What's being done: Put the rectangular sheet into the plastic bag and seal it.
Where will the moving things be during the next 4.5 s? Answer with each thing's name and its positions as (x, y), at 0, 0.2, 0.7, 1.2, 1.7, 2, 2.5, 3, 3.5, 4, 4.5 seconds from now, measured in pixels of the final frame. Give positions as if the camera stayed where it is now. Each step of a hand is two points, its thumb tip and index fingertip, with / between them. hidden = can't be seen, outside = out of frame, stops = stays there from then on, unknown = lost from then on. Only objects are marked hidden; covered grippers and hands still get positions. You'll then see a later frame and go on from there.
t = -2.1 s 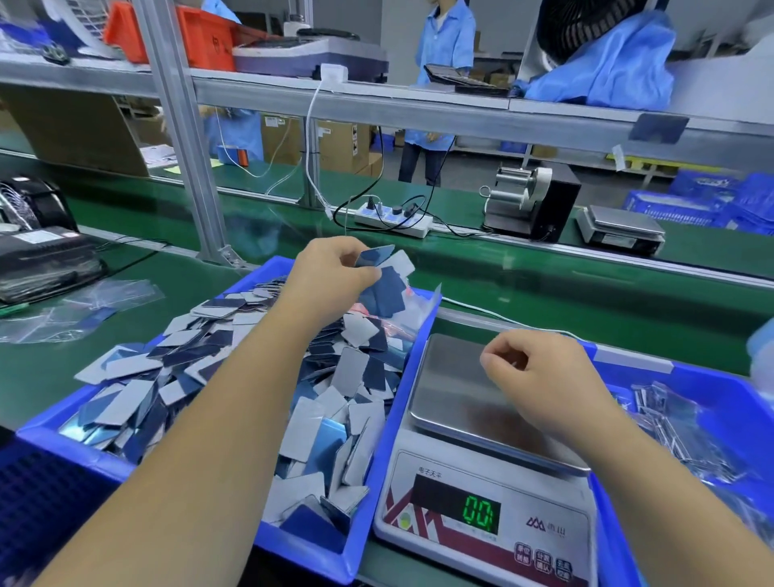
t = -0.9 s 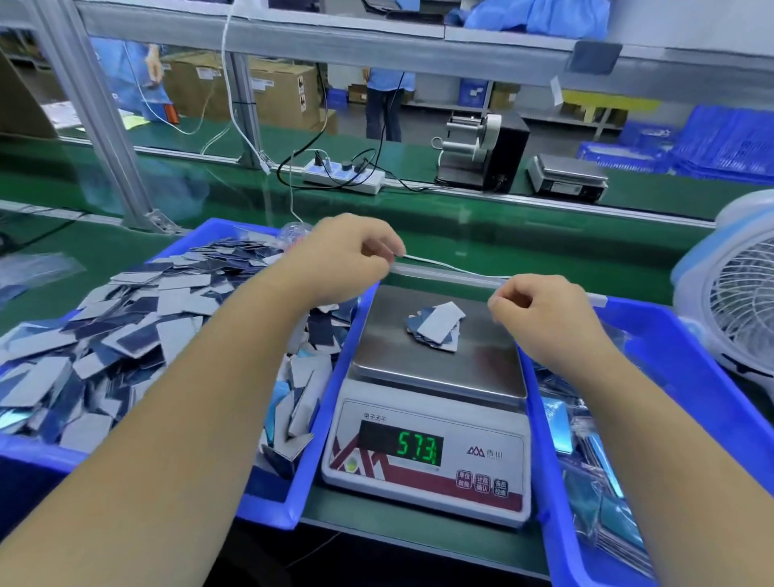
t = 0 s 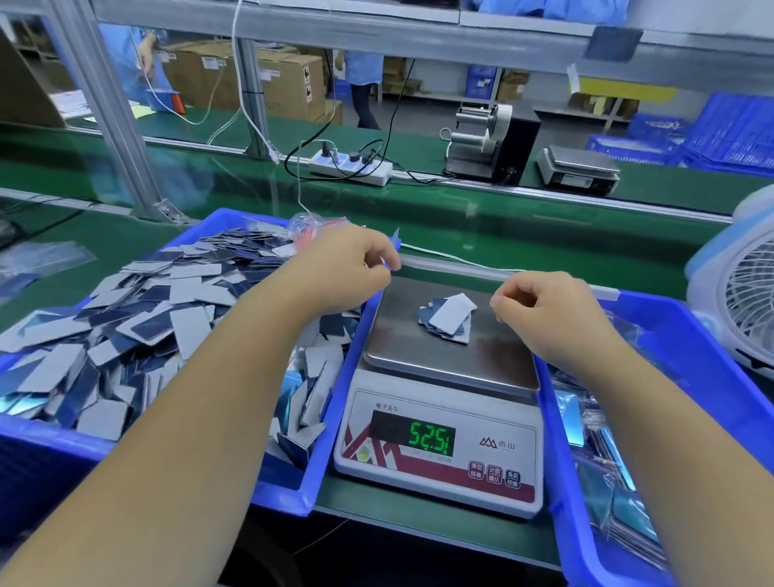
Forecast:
few white rectangular sheets: hidden hidden hidden hidden (405, 275) (458, 299) (444, 308) (444, 308) (444, 308) hidden hidden
few white and blue rectangular sheets: hidden hidden hidden hidden hidden hidden hidden hidden hidden (440, 288) (463, 312)
left hand: (377, 267)/(397, 272) (345, 330)/(338, 302) (297, 333)/(316, 324) (328, 367)/(329, 346) (422, 273)/(400, 274) (476, 317)/(454, 294) (389, 321)/(366, 313) (325, 362)/(330, 344) (334, 362)/(332, 348) (436, 261)/(434, 261) (435, 289)/(442, 302)
right hand: (498, 297)/(495, 315) (496, 298)/(493, 315) (494, 301)/(493, 317) (497, 302)/(493, 319) (501, 295)/(497, 314) (515, 294)/(510, 311) (510, 294)/(506, 313) stops

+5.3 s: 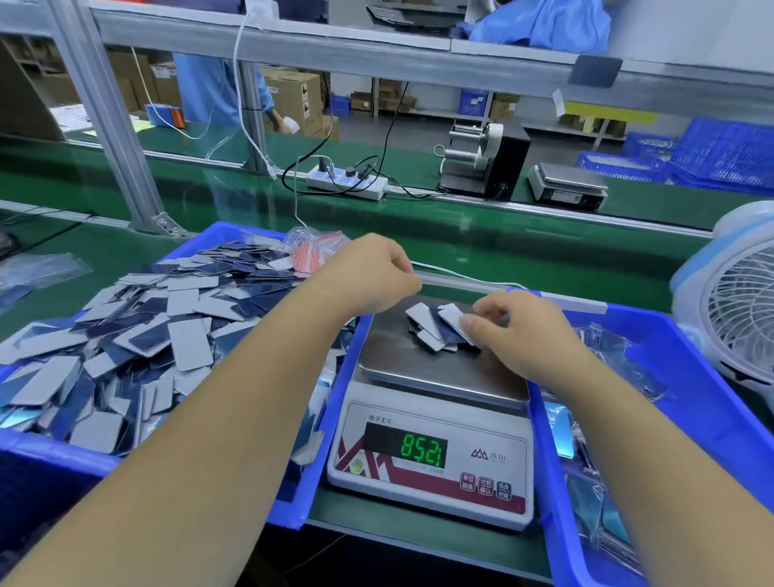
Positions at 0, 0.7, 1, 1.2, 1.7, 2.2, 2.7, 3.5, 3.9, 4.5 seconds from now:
stack of blue and white rectangular sheets: (440, 328) (440, 328) (440, 328) (440, 328) (440, 328) (454, 326) (453, 323) (457, 302) (454, 302) (447, 304)
single white rectangular sheet: hidden (430, 321) (423, 299) hidden hidden hidden hidden hidden hidden hidden
left hand: (412, 277)/(411, 283) (467, 268)/(450, 291) (406, 287)/(422, 285) (336, 271)/(330, 277) (360, 291)/(340, 275) (470, 348)/(429, 316) (459, 354)/(427, 324) (456, 338)/(462, 298) (431, 330)/(465, 291) (419, 295)/(447, 284)
right hand: (462, 317)/(475, 324) (461, 310)/(466, 312) (444, 323)/(447, 308) (453, 322)/(456, 321) (482, 314)/(477, 320) (460, 333)/(466, 320) (454, 337)/(466, 331) (446, 333)/(460, 320) (439, 338)/(452, 315) (438, 333)/(438, 311)

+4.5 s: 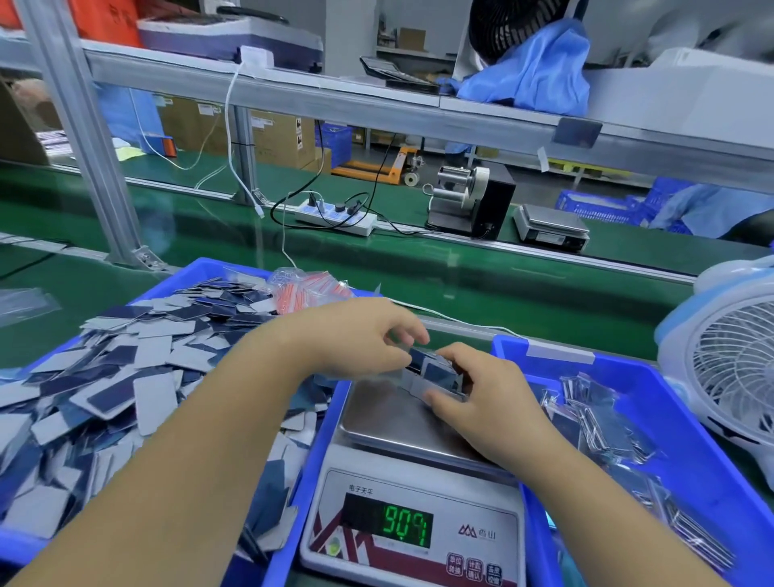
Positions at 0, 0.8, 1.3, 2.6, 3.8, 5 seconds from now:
stack of blue and white rectangular sheets: (434, 374) (422, 377) (400, 373) (426, 358) (427, 365) (420, 376)
left hand: (406, 351)/(434, 340) (429, 370)/(433, 356) (382, 357)/(381, 348) (407, 363)/(435, 326) (394, 378)/(447, 317) (393, 379)/(419, 354)
right hand: (425, 391)/(425, 367) (407, 387)/(424, 388) (409, 381)/(410, 370) (431, 373)/(437, 375) (440, 378)/(421, 344) (417, 384)/(420, 357)

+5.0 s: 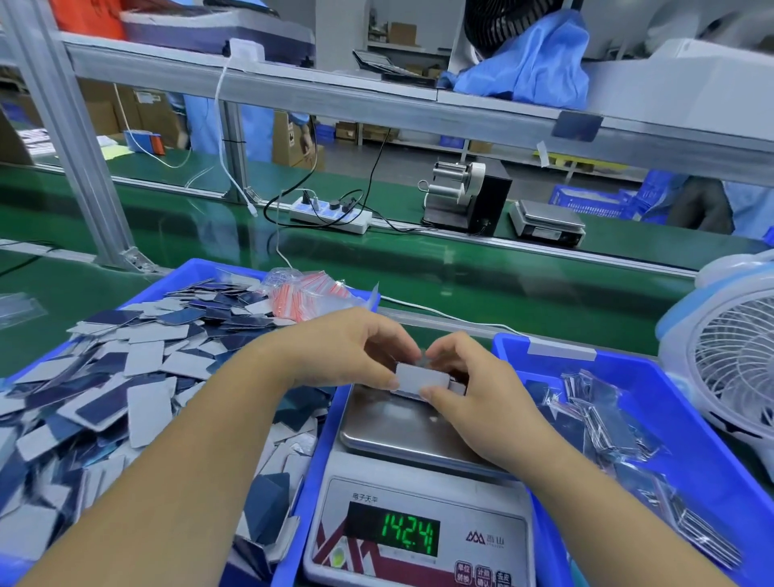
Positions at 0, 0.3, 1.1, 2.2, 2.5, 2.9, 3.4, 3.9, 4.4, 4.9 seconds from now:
left hand: (395, 382)/(421, 356) (398, 391)/(411, 369) (395, 389)/(409, 367) (416, 363)/(423, 360) (415, 373)/(422, 376) (417, 385)/(429, 360) (421, 367)/(430, 361) (418, 344)/(439, 340) (430, 346)/(440, 348) (424, 353)/(438, 341)
right hand: (420, 387)/(423, 359) (421, 380)/(424, 363) (445, 367)/(443, 359) (425, 394)/(423, 368) (426, 399)/(423, 380) (447, 392)/(432, 373) (428, 396)/(426, 379) (428, 393)/(423, 361) (429, 394)/(417, 364) (425, 388)/(418, 370)

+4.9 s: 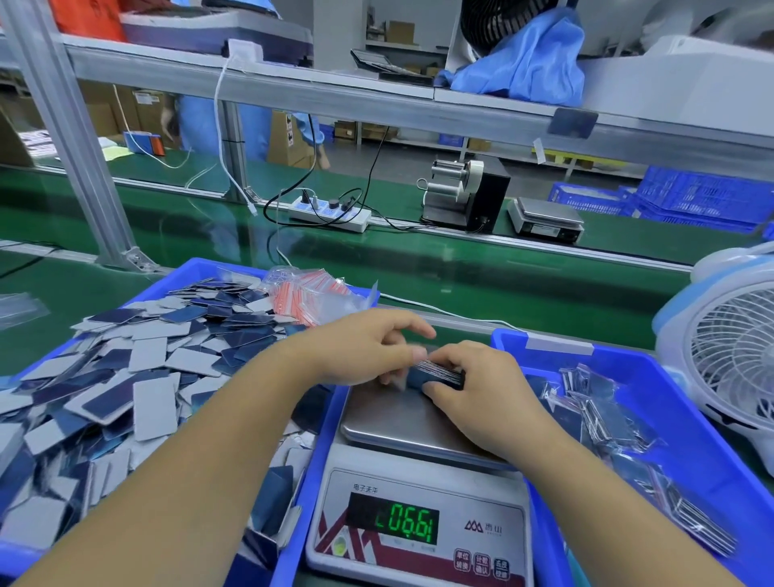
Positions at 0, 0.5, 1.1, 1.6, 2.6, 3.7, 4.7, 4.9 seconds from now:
stack of blue and white rectangular sheets: (435, 376) (429, 378) (428, 379) (445, 347) (478, 318) (471, 325) (453, 366) (450, 389)
small clear zip bag: hidden hidden (361, 303) (393, 327) (442, 351) (384, 295) (380, 306) (384, 309)
left hand: (422, 347)/(436, 335) (345, 308)/(339, 323) (335, 300)/(358, 305) (404, 313)/(398, 294) (448, 382)/(450, 382) (425, 323)/(422, 329) (404, 283)/(394, 313) (408, 280)/(407, 322)
right hand: (424, 382)/(417, 364) (420, 387)/(413, 368) (418, 387)/(411, 369) (441, 357)/(420, 336) (472, 335)/(469, 306) (466, 340)/(458, 318) (442, 379)/(441, 367) (442, 398)/(439, 389)

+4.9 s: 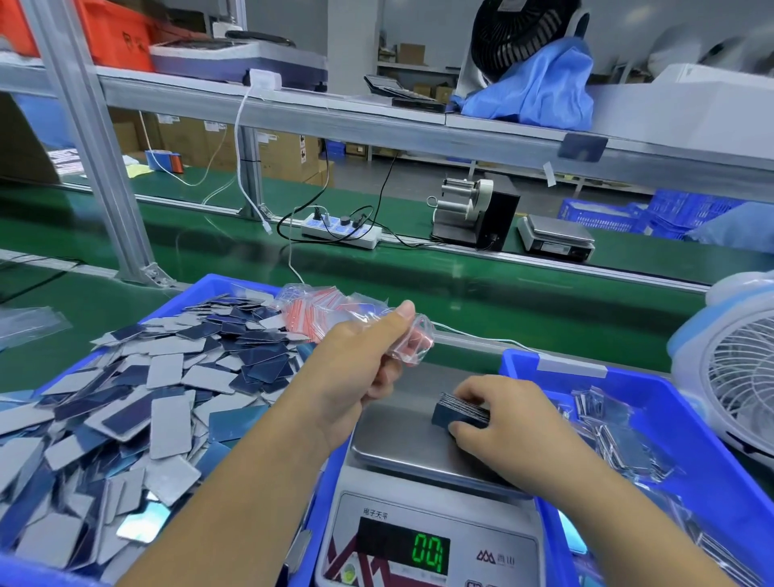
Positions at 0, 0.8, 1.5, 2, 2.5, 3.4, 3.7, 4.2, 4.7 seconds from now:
stack of blue and white rectangular sheets: (461, 413) (467, 365) (471, 363) (473, 360) (469, 369) (465, 375) (461, 374) (432, 348) (446, 376)
small clear zip bag: (397, 332) (407, 332) (415, 318) (415, 340) (414, 323) (417, 320) (432, 328) (428, 331) (450, 365)
left hand: (420, 304)/(419, 345) (439, 321)/(409, 376) (450, 357)/(453, 346) (455, 347)/(451, 374) (444, 353)/(455, 349) (455, 358)/(456, 350) (467, 372)/(463, 365) (470, 367)/(460, 371) (455, 375)/(461, 347)
right hand: (453, 421)/(450, 412) (451, 376)/(458, 354) (457, 382)/(455, 352) (459, 378)/(458, 347) (456, 382)/(455, 358) (453, 390)/(445, 361) (449, 402)/(469, 364) (460, 381)/(467, 373) (470, 362)/(473, 363)

